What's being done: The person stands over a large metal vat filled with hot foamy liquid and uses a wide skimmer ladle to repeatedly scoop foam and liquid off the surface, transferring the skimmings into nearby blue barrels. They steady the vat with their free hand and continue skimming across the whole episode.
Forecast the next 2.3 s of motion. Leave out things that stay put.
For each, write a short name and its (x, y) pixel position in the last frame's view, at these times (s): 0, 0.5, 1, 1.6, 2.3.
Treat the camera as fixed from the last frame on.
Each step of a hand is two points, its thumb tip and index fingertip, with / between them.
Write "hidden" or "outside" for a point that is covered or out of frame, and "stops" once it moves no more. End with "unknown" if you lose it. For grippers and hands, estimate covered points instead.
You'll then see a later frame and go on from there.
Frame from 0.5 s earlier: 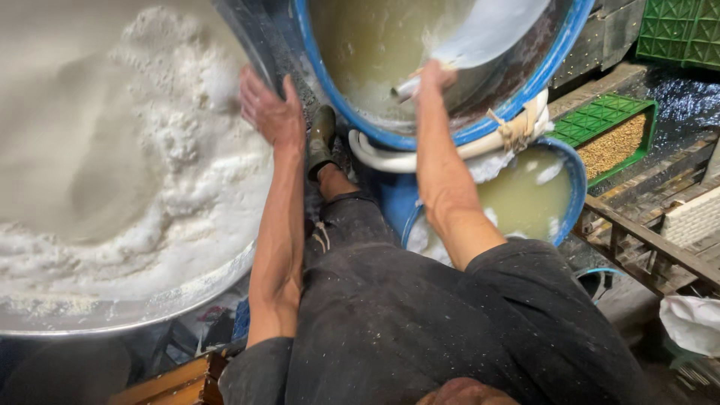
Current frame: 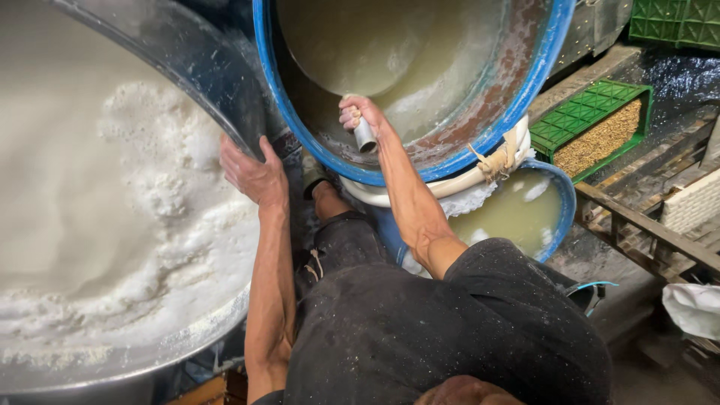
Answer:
wide metal skimmer ladle: (351, 39) (385, 36) (331, 86) (142, 220) (137, 225)
left hand: (265, 141)/(227, 132) (268, 115)/(224, 113) (159, 192)/(119, 198) (70, 319)/(64, 345) (100, 317)/(93, 331)
right hand: (330, 96)/(346, 98) (386, 130)/(401, 130) (383, 170)/(392, 168) (242, 263)/(242, 259) (195, 252)/(196, 248)

